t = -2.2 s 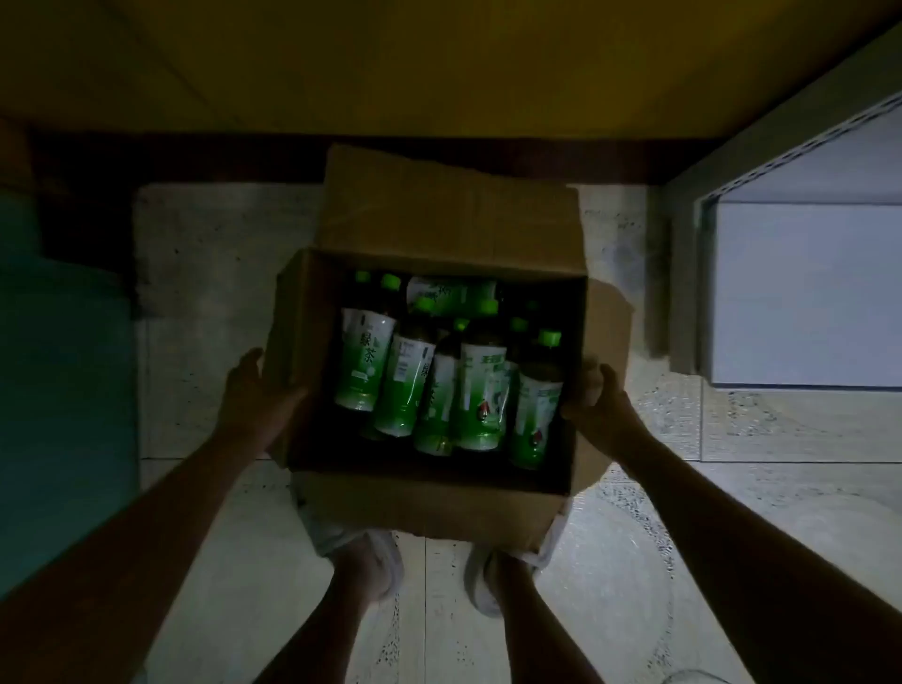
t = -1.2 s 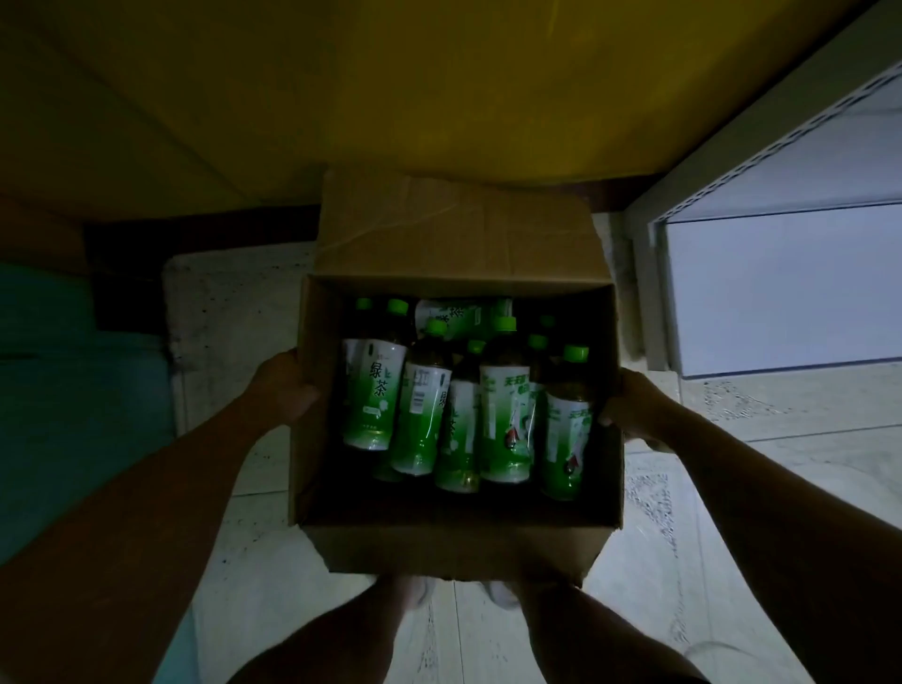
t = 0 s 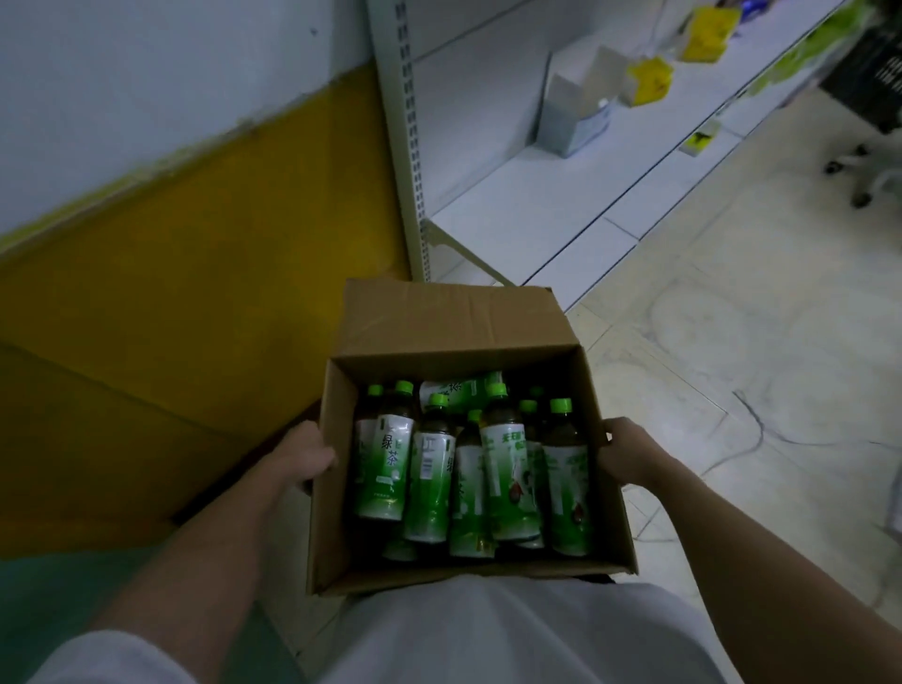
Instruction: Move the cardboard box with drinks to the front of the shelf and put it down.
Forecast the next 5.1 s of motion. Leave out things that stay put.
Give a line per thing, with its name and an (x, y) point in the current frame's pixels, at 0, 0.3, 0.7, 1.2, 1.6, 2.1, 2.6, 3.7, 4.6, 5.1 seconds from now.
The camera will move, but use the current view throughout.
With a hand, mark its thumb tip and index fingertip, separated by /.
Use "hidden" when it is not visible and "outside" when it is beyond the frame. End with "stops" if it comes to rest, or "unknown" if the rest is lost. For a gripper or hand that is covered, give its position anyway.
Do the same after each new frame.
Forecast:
open cardboard box: (469, 465) (560, 427) (732, 347) (834, 267) outside outside outside outside outside outside
left hand: (332, 460)/(331, 462) (446, 400)/(444, 403) (634, 292)/(628, 293) (769, 186)/(768, 185) (853, 147)/(850, 147) outside outside outside outside outside
right hand: (602, 449)/(591, 445) (711, 426)/(698, 421) outside/(899, 356) outside outside outside outside outside outside outside

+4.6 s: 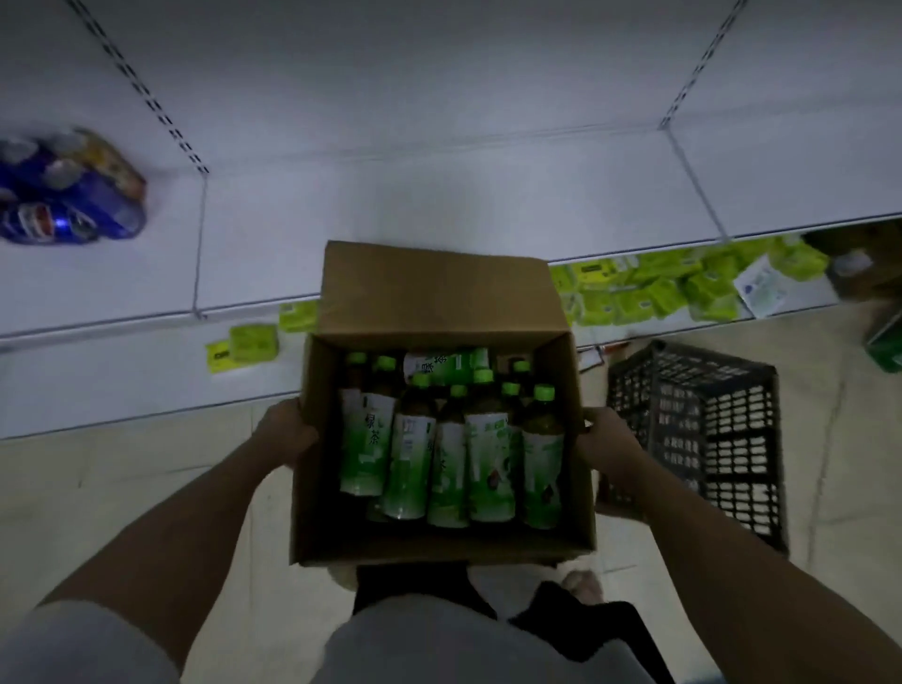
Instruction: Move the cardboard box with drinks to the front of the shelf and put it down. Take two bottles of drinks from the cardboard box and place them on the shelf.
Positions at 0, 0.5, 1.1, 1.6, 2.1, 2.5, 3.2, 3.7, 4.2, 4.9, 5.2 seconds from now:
open cardboard box: (443, 444) (453, 465) (441, 425) (448, 416) (444, 420) (443, 423) (452, 441) (443, 425) stops
green tea bottle: (410, 451) (410, 451) (410, 451) (410, 451) (410, 451) (410, 451) (410, 451) (410, 451) (428, 426) (430, 425) (426, 411)
green tea bottle: (489, 450) (489, 450) (489, 450) (489, 450) (489, 450) (489, 450) (489, 450) (489, 450) (443, 402) (449, 424) (451, 461)
left hand: (321, 431)/(312, 428) (350, 463)/(347, 469) (359, 434)/(357, 433) (375, 421)/(374, 420) (384, 424)/(382, 427) (405, 386)/(395, 380) (431, 405)/(417, 398) (427, 430)/(418, 426) (437, 447)/(416, 430) (440, 437)/(427, 424) (438, 425)/(423, 408)
right hand: (579, 440)/(569, 435) (543, 448)/(545, 451) (517, 406)/(516, 406) (513, 401)/(511, 401) (501, 408)/(501, 406) (458, 378)/(470, 383) (471, 396)/(478, 406) (462, 411)/(468, 403) (452, 425)/(468, 410) (456, 427)/(464, 414) (452, 422)/(458, 402)

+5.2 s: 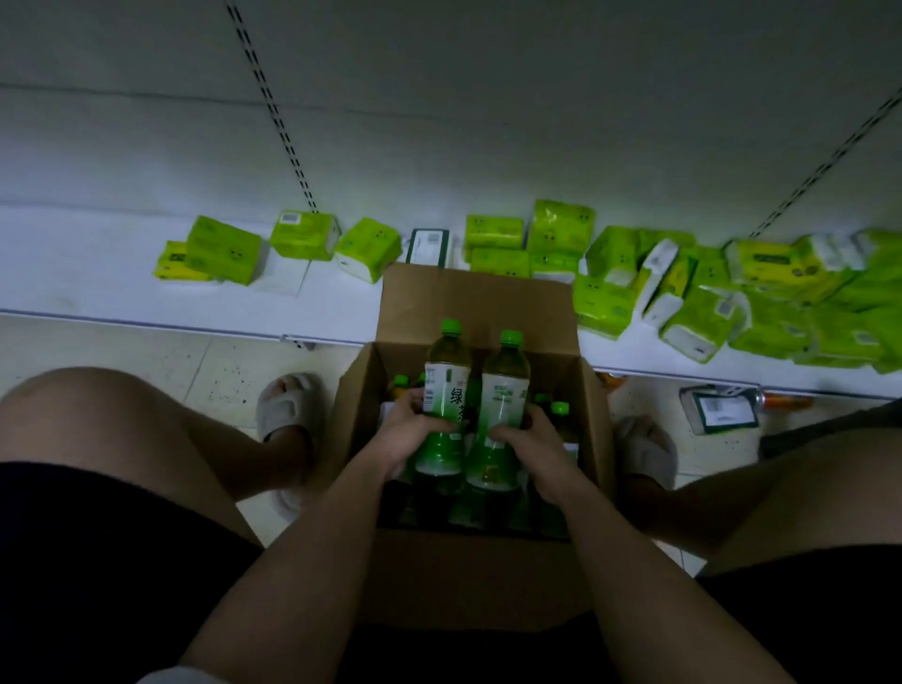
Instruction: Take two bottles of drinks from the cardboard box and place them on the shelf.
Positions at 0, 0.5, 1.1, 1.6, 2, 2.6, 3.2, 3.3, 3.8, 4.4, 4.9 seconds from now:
green tea bottle: (444, 401) (434, 357) outside outside outside outside outside outside outside outside outside
green tea bottle: (499, 412) (505, 358) outside outside outside outside outside outside outside outside outside
left hand: (459, 431)/(440, 397) (436, 328)/(462, 341) outside unknown
right hand: (487, 433)/(505, 405) (482, 346)/(482, 326) outside unknown

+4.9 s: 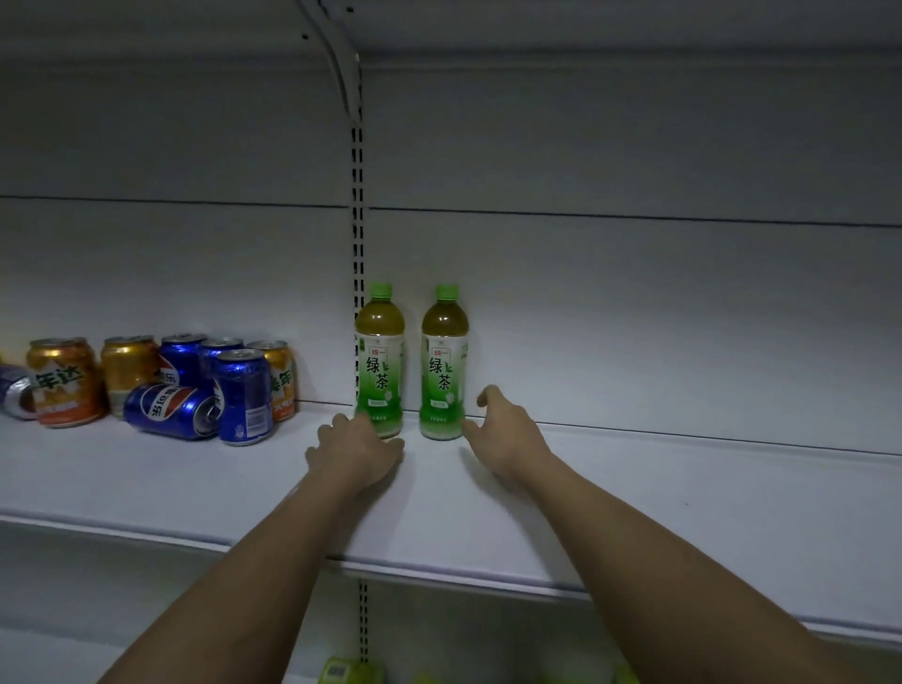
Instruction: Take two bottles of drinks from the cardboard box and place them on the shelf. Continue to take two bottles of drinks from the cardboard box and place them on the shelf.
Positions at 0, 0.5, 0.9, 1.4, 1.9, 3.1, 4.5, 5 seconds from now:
green tea bottle: outside outside outside outside outside outside outside (796, 604)
left hand: (404, 439)/(368, 424) (544, 505)/(507, 488) outside outside outside outside outside (652, 497)/(629, 442)
right hand: (467, 417)/(479, 406) (557, 513)/(567, 514) outside outside outside outside outside (883, 500)/(722, 470)

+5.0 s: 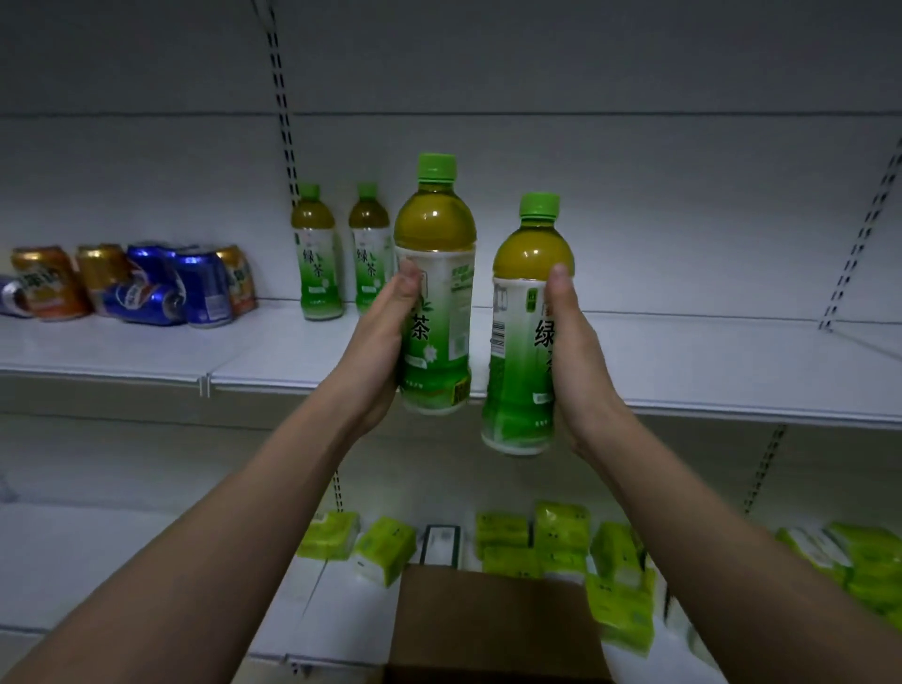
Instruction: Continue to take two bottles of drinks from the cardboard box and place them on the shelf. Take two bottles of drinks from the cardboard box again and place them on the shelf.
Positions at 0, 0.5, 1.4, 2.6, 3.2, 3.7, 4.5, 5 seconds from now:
green tea bottle: (434, 285) (423, 276) (418, 272) (394, 248) (394, 248) (389, 245) (401, 302) (401, 302)
green tea bottle: (527, 324) (487, 280) (478, 277) (434, 251) (435, 250) (430, 248) (442, 300) (442, 300)
left hand: (418, 272)/(448, 266) (420, 254)/(429, 253) (441, 334)/(411, 287) (409, 291)/(388, 285) (410, 291)/(385, 285) (409, 301)/(380, 294) (424, 456)/(421, 450) outside
right hand: (548, 265)/(507, 281) (508, 236)/(482, 264) (462, 319)/(486, 285) (422, 289)/(445, 268) (425, 296)/(448, 265) (433, 288)/(451, 287) (468, 464)/(471, 471) outside

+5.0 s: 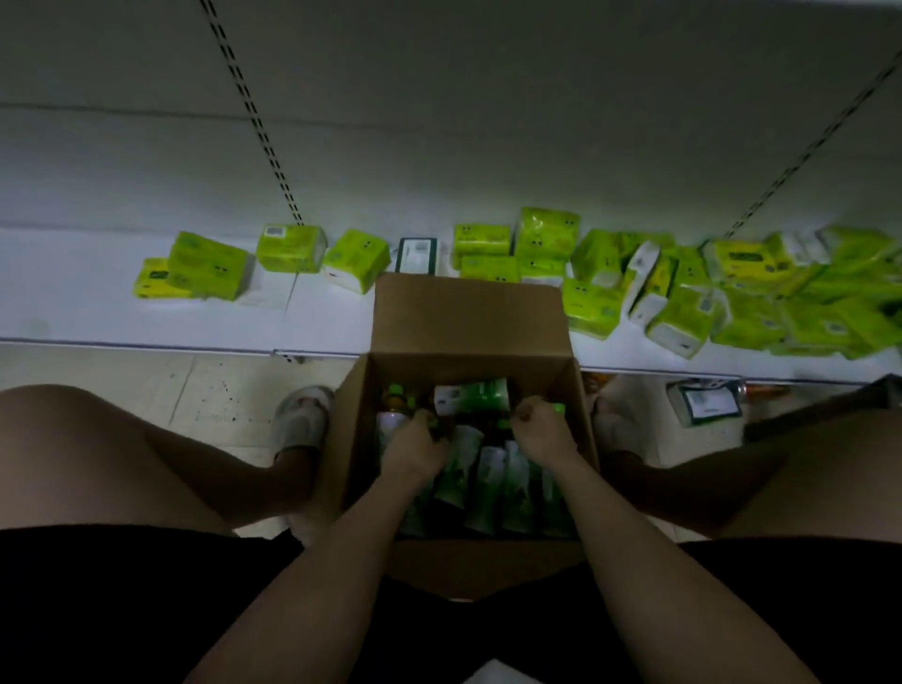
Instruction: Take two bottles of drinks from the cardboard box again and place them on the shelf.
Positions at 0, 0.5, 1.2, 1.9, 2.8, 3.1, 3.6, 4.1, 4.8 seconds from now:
green tea bottle: (519, 479) (519, 479) (522, 469) (505, 467) (451, 394) (442, 386) (426, 238) outside outside
green tea bottle: (555, 491) (563, 444) (573, 433) (550, 430) (523, 402) (512, 399) (611, 240) hidden outside
left hand: (450, 434)/(440, 429) (513, 438)/(507, 426) (541, 428)/(533, 423) (523, 468)/(500, 431) (447, 355)/(458, 370) (425, 328)/(476, 356) (415, 154)/(436, 163) outside outside
right hand: (513, 420)/(513, 425) (555, 423)/(559, 396) (549, 429)/(555, 405) (522, 456)/(557, 416) (499, 389)/(495, 383) (496, 352)/(484, 347) (590, 183)/(529, 197) outside outside

